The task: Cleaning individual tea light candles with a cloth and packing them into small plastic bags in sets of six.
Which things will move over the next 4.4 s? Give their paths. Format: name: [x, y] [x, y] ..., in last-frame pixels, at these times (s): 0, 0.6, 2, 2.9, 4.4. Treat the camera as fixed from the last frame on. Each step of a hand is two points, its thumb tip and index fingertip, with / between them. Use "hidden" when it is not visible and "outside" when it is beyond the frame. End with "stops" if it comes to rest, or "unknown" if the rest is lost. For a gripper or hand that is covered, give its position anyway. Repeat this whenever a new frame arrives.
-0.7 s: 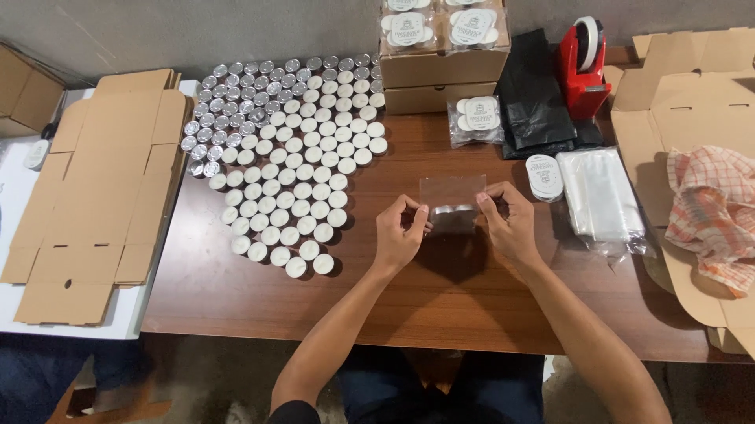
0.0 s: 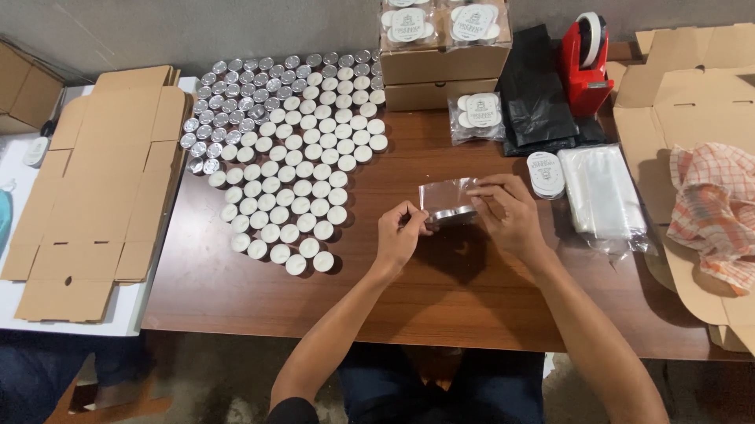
left hand: [427, 213]/[426, 226] [447, 227]/[433, 188] [441, 217]/[437, 206] [441, 217]/[439, 209] [450, 226]/[456, 217]
right hand: [474, 197]/[471, 195] [463, 221]/[464, 205] [592, 92]/[596, 89] [604, 78]/[606, 88] [532, 168]/[509, 169]

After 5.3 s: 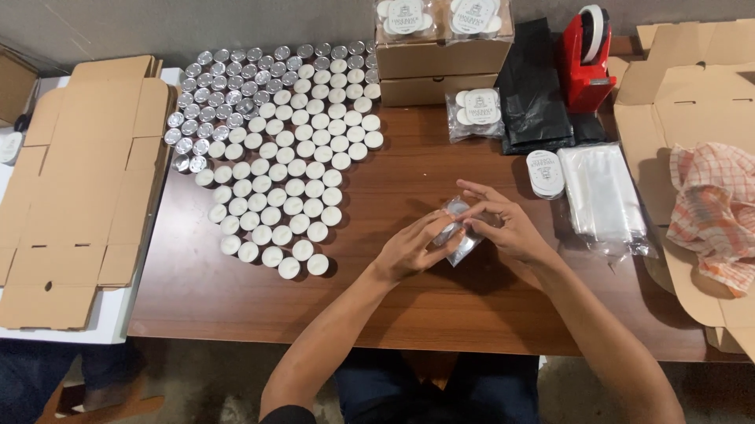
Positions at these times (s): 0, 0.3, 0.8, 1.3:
clear plastic bag of tea lights: [457, 233] [461, 233] [454, 217] [478, 169]
left hand: [451, 235]/[462, 232] [459, 238]/[463, 238] [444, 225]/[449, 211] [427, 204]/[432, 195]
right hand: [465, 224]/[458, 217] [466, 228]/[468, 197] [460, 231]/[458, 214] [481, 161]/[489, 153]

